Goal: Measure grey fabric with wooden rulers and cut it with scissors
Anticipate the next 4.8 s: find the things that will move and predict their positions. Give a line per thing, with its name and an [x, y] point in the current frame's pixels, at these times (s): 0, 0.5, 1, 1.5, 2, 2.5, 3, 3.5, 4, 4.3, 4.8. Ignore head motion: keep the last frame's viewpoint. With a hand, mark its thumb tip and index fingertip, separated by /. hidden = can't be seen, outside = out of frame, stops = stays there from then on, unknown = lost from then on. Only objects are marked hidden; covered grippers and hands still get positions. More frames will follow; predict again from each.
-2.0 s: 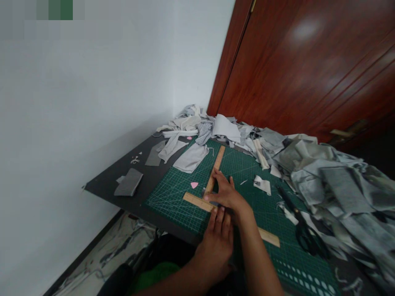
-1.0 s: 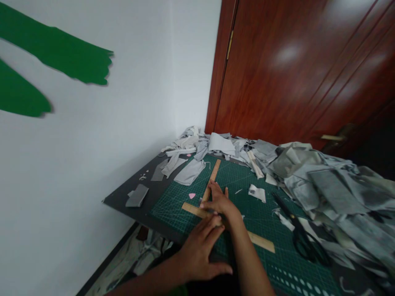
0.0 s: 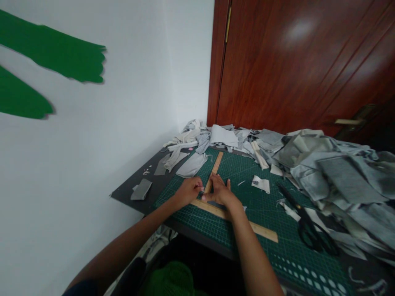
pink tailor's chalk: [202, 189] [201, 189] [202, 190] [201, 190] [199, 195] [197, 199] [191, 185] [192, 187] [190, 184] stops
left hand: [201, 187]/[201, 189] [200, 192]/[197, 197] [202, 192]/[199, 197] [202, 192]/[200, 196] [201, 198]/[201, 199] [199, 202]/[199, 202] [192, 185]/[193, 184] [190, 187]/[193, 186] [208, 211]/[210, 213] [211, 215]/[222, 214] [213, 216]/[221, 212]

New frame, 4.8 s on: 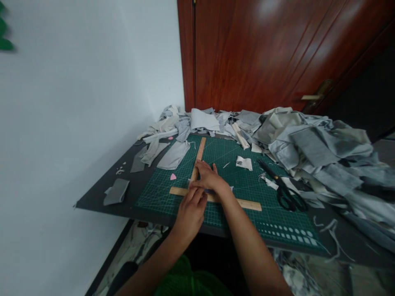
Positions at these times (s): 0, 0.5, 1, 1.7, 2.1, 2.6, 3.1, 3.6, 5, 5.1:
left hand: [201, 204]/[210, 198] [232, 236]/[223, 202] [234, 243]/[223, 200] [230, 238]/[222, 200] unknown
right hand: [191, 186]/[193, 164] [191, 186]/[193, 165] [191, 187]/[194, 164] [191, 186]/[193, 162] [190, 185]/[193, 162] [190, 186]/[193, 162] [189, 186]/[193, 162] [197, 175]/[197, 164] [227, 192]/[224, 190] [227, 192]/[224, 190]

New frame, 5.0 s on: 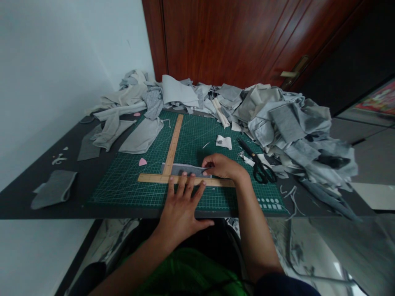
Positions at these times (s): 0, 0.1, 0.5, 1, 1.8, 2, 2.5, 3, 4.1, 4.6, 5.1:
orange-brown wooden ruler: [174, 143] [174, 143] [174, 143] [174, 143] [174, 143] [174, 143] [172, 144] [180, 141] [191, 137] [189, 136] [186, 148]
right hand: [205, 174]/[203, 173] [205, 175]/[203, 173] [206, 175]/[203, 173] [205, 175]/[203, 173] [204, 168]/[207, 166] [203, 169]/[207, 168] [174, 175]/[165, 163] [179, 170]/[173, 169] [208, 157]/[208, 154] [208, 150]/[209, 158] [203, 177]/[201, 177]

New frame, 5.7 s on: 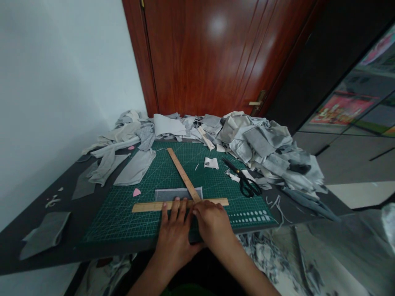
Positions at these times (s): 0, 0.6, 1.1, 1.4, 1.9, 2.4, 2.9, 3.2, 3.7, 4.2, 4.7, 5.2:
orange-brown wooden ruler: [183, 174] [185, 174] [185, 174] [185, 174] [185, 174] [189, 171] stops
left hand: [205, 239]/[195, 207] [190, 234]/[193, 205] [178, 234]/[186, 202] [171, 239]/[184, 203] [186, 194]/[187, 183] [195, 188]/[195, 179] [192, 185]/[194, 177] [189, 180]/[190, 170] [189, 190]/[190, 195] [192, 191]/[200, 182] [190, 191]/[198, 189] [196, 195]/[202, 192]
right hand: [198, 209]/[194, 210] [196, 225]/[187, 202] [188, 230]/[184, 205] [171, 233]/[183, 202] [166, 256]/[180, 202] [165, 257]/[181, 208] [167, 252]/[182, 211] stops

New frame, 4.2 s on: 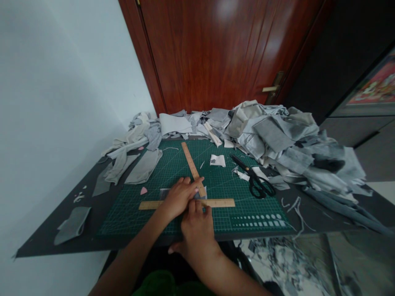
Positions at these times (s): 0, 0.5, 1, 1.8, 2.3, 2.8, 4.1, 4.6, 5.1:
light wooden ruler: [188, 204] [188, 204] [188, 204] [188, 204] [189, 204] [203, 195] [201, 203] stops
orange-brown wooden ruler: [193, 169] [190, 168] [191, 168] [198, 168] [196, 167] [196, 167] [202, 159] stops
grey fabric strip: [183, 194] [183, 194] [183, 194] [183, 194] [183, 194] [184, 194] [191, 235] [192, 229] [187, 234]
left hand: [195, 190]/[203, 181] [192, 191]/[201, 188] [198, 194]/[205, 191] [198, 194]/[205, 183] [184, 204]/[188, 199] [193, 218]/[193, 208] [193, 228]/[197, 230] [193, 218]/[198, 204] [141, 192]/[138, 190]
right hand: [169, 253]/[186, 207] [170, 252]/[187, 205] [170, 251]/[186, 207] [169, 252]/[186, 204] [188, 213]/[188, 208] [205, 195]/[202, 190] [201, 205]/[197, 200] [206, 205]/[207, 197] [200, 207]/[197, 207]

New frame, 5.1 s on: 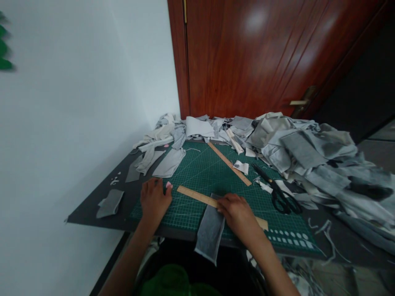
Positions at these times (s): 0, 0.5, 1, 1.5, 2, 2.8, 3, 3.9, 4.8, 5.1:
light wooden ruler: [220, 206] [218, 206] [216, 205] [214, 203] stops
pink tailor's chalk: [169, 185] [181, 187] [219, 194] [235, 191] [235, 193] hidden hidden hidden hidden hidden
grey fabric strip: [211, 229] [211, 229] [210, 231] [216, 219] stops
left hand: [169, 184]/[166, 181] [182, 187]/[182, 180] [214, 211]/[215, 198] [228, 230]/[228, 213] [228, 236]/[229, 209] [229, 236]/[227, 210] stops
right hand: [222, 208]/[218, 208] [214, 209]/[212, 202] [222, 192]/[220, 196] [235, 189]/[235, 186] [235, 191]/[233, 193] [234, 208]/[230, 206] stops

